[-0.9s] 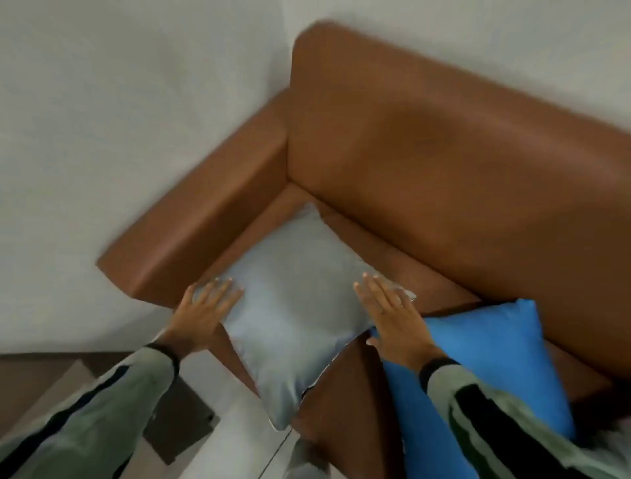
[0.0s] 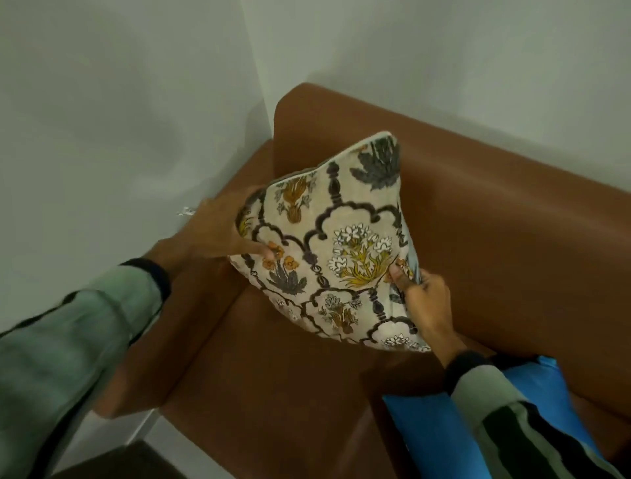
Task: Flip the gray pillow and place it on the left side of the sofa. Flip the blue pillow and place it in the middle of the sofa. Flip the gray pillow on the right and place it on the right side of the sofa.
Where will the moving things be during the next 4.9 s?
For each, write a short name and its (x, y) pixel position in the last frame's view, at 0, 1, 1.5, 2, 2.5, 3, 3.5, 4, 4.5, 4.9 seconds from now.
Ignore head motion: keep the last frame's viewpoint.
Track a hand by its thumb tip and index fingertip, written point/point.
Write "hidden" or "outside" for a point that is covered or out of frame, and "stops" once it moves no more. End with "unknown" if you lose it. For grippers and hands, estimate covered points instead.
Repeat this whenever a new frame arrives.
blue pillow with fan pattern: (468, 425) (468, 425) outside (598, 422) (536, 351) (542, 349) stops
left hand: (279, 255)/(276, 190) (402, 430)/(421, 386) (430, 470)/(437, 405) (520, 421)/(489, 359) (471, 347)/(426, 291) (539, 450)/(565, 416) outside outside outside outside
right hand: (392, 267)/(390, 278) (565, 475)/(588, 458) outside outside outside outside outside outside outside outside

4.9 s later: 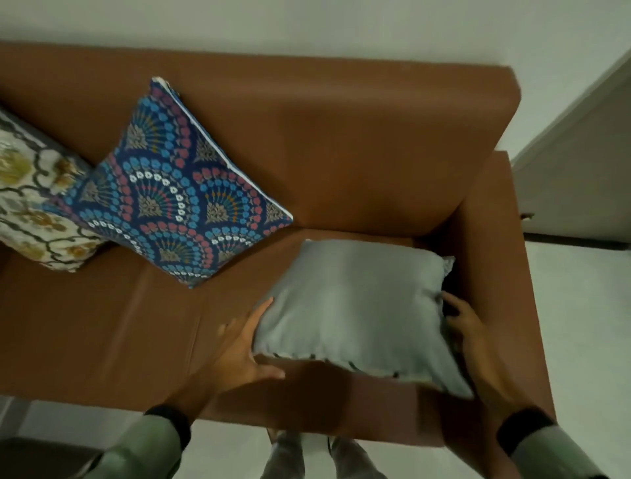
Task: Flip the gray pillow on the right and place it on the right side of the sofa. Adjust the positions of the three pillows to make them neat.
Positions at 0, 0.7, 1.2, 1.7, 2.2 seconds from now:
blue pillow with fan pattern: (170, 193) (170, 193) (170, 193) (157, 205) (163, 191)
cream floral pillow with gray back: (360, 308) (350, 196) (359, 194) (359, 191) (339, 193)
left hand: (289, 375)/(270, 296) (276, 209)/(260, 192) (275, 210)/(269, 153) (213, 245)/(223, 209) (229, 199)/(234, 167)
right hand: (446, 309)/(437, 290) (377, 151)/(402, 125) (383, 149)/(411, 102) (342, 201)/(348, 161) (319, 203)/(326, 166)

